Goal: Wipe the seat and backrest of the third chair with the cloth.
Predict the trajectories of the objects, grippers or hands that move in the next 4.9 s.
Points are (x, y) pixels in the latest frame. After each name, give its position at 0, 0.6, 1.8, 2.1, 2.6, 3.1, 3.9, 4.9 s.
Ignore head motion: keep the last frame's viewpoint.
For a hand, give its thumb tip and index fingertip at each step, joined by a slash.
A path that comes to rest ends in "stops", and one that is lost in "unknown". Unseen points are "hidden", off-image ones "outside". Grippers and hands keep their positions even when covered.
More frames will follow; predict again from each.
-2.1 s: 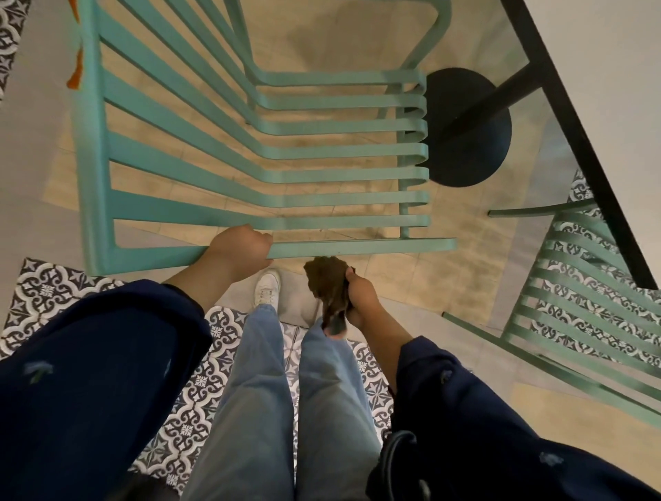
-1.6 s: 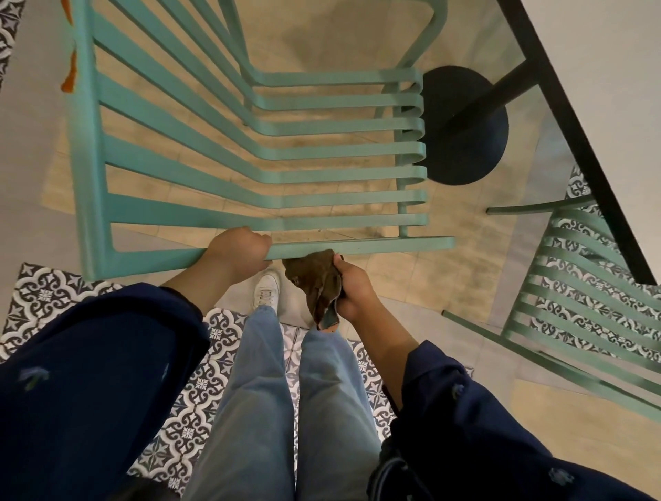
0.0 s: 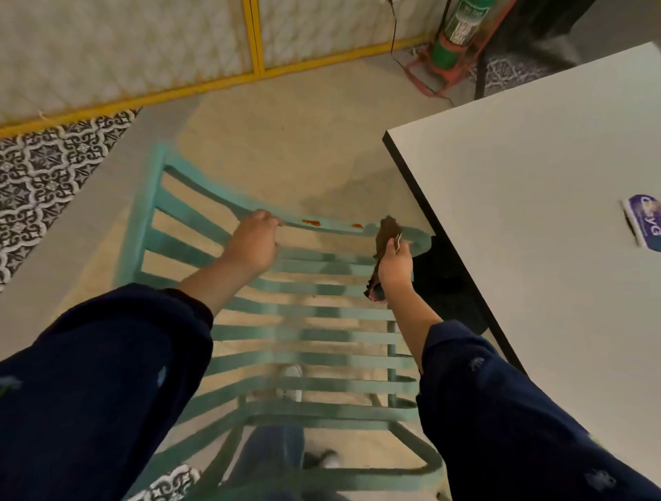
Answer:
brown and grey cloth: (384, 251) (380, 224) (315, 223) (297, 262) (334, 273) (351, 347) (325, 411) (337, 349)
left hand: (273, 239)/(280, 221) (249, 203)/(252, 203) (245, 205)/(248, 203) (249, 206)/(249, 205) (264, 222)/(264, 224) (304, 287)/(322, 312) (263, 388)/(264, 380) (274, 379)/(273, 350)
right hand: (393, 240)/(390, 238) (381, 218)/(388, 216) (324, 216)/(322, 217) (311, 249)/(303, 257) (349, 260)/(336, 264) (395, 287)/(340, 300) (415, 494)/(361, 357) (340, 353)/(342, 341)

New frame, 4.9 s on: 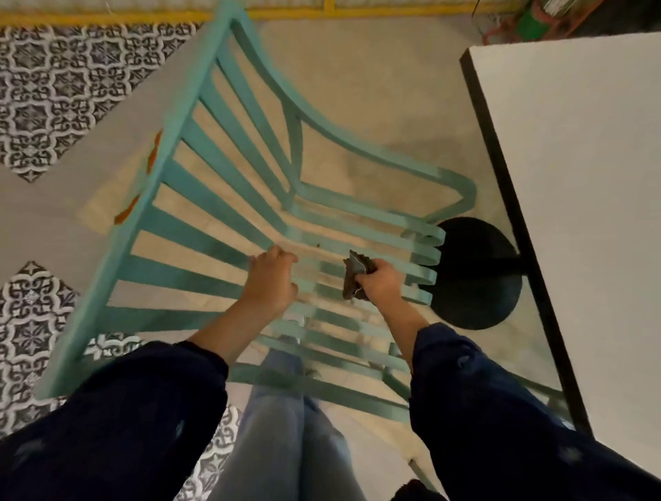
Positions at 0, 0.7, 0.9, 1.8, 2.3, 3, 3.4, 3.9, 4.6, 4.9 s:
brown and grey cloth: (356, 275) (319, 246) (307, 243) (358, 207) (249, 108) (152, 138) (119, 221) (176, 196) (71, 215) (115, 187)
left hand: (292, 280)/(296, 254) (271, 267)/(264, 248) (268, 266)/(263, 247) (255, 257)/(276, 237) (108, 287)/(76, 247) (109, 308)/(107, 274) (103, 311)/(104, 283) (35, 309)/(42, 264) (40, 313)/(49, 273) (25, 325)/(38, 293)
right hand: (359, 278)/(362, 270) (325, 250)/(326, 247) (315, 250)/(311, 245) (369, 198)/(345, 193) (256, 125)/(252, 84) (171, 129)/(133, 119) (128, 206)/(102, 198) (169, 175)/(147, 153) (86, 204)/(76, 194) (107, 175)/(97, 171)

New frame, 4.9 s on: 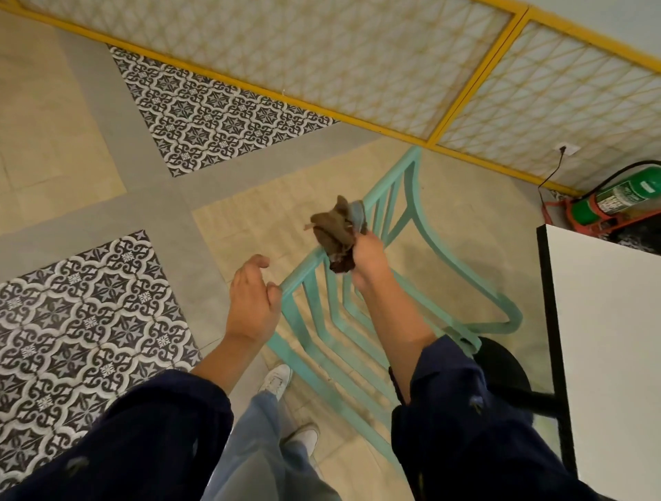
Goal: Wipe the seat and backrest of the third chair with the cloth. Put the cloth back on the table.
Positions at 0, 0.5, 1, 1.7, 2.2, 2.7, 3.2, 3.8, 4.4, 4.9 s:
brown and grey cloth: (338, 231) (412, 324) (395, 337) (353, 312) (378, 318) (423, 354) (521, 450) outside outside outside
left hand: (269, 286)/(267, 270) (302, 287)/(297, 273) (362, 321)/(366, 302) (347, 328)/(348, 310) (356, 330)/(360, 313) (375, 340)/(383, 329) outside/(585, 477) outside outside outside
right hand: (341, 225)/(332, 219) (419, 332)/(415, 326) (398, 347)/(406, 346) (360, 315)/(360, 316) (388, 322)/(387, 313) (449, 362)/(438, 348) (524, 463)/(525, 444) outside outside outside

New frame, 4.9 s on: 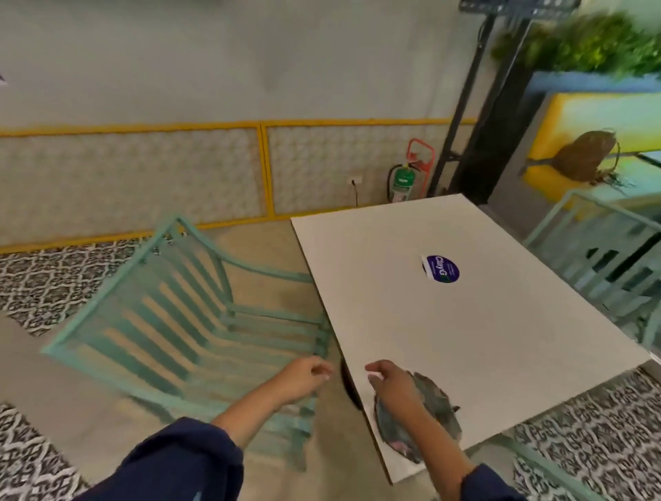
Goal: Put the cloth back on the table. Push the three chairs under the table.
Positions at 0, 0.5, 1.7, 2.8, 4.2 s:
mint green slatted armchair: (212, 356) (212, 356) (216, 329) (219, 337) (286, 353)
left hand: (326, 375)/(332, 369) outside (78, 249)/(91, 253) (130, 250)/(147, 249) (198, 296)/(208, 289)
right hand: (374, 377)/(365, 371) (55, 380)/(64, 376) (79, 281)/(104, 282) (93, 305)/(120, 299) (202, 358)/(215, 352)

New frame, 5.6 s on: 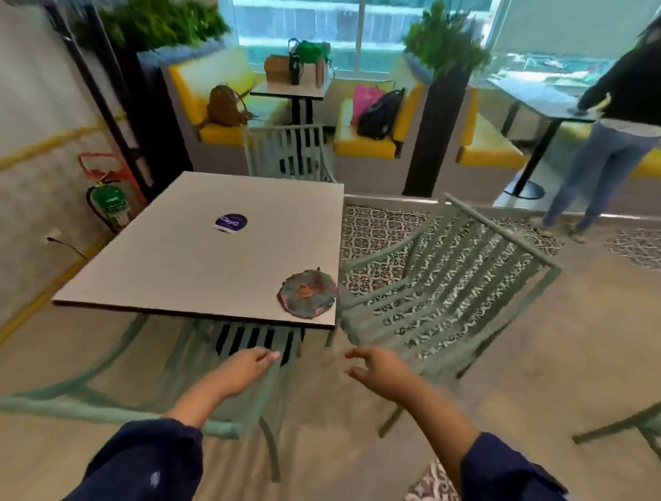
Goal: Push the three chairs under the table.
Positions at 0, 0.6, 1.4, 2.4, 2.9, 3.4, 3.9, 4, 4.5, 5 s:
mint green slatted armchair: (439, 300) (439, 300) (447, 290) (441, 284) (445, 281) (421, 264) (398, 264) (396, 263) (394, 262) (337, 99)
left hand: (280, 352)/(276, 356) (405, 275)/(398, 286) (514, 233)/(509, 242) (523, 243)/(510, 251) (524, 250)/(511, 254) (495, 254)/(482, 256) (466, 253)/(457, 254) (463, 253)/(455, 254) (465, 244)/(448, 248) (436, 169)/(426, 172)
right hand: (346, 368)/(345, 355) (464, 278)/(453, 273) (534, 217)/(514, 215) (479, 211)/(467, 217) (472, 210)/(470, 217) (468, 209)/(462, 217) (452, 214)/(439, 219) (452, 214)/(437, 219) (451, 209)/(436, 212) (439, 155)/(428, 158)

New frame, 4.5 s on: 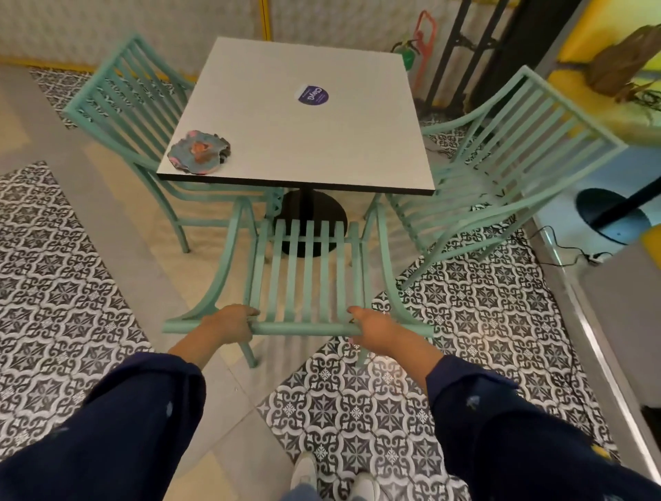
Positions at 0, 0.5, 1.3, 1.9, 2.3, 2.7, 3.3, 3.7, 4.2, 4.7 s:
mint green slatted armchair: (305, 284) (620, 85) stops
mint green slatted armchair: (494, 176) (494, 176) (494, 176) (508, 164) (486, 168) (473, 182) (463, 178) (443, 177) (423, 174) (403, 173)
left hand: (246, 334)/(258, 315) (409, 268)/(413, 259) (619, 176)/(615, 173) (621, 101)/(614, 101) (610, 111)/(593, 110) (610, 134)/(578, 124) (597, 142)/(571, 132) (567, 143)/(547, 132) (538, 135)/(519, 128) (508, 137)/(490, 130)
right hand: (355, 337)/(350, 310) (496, 294)/(486, 277) outside/(654, 178) (653, 102)/(630, 100) (602, 96)/(580, 97) (566, 105)/(552, 112) (564, 117)/(553, 118) (545, 112)/(533, 121) (519, 101)/(509, 112) (494, 102)/(483, 112)

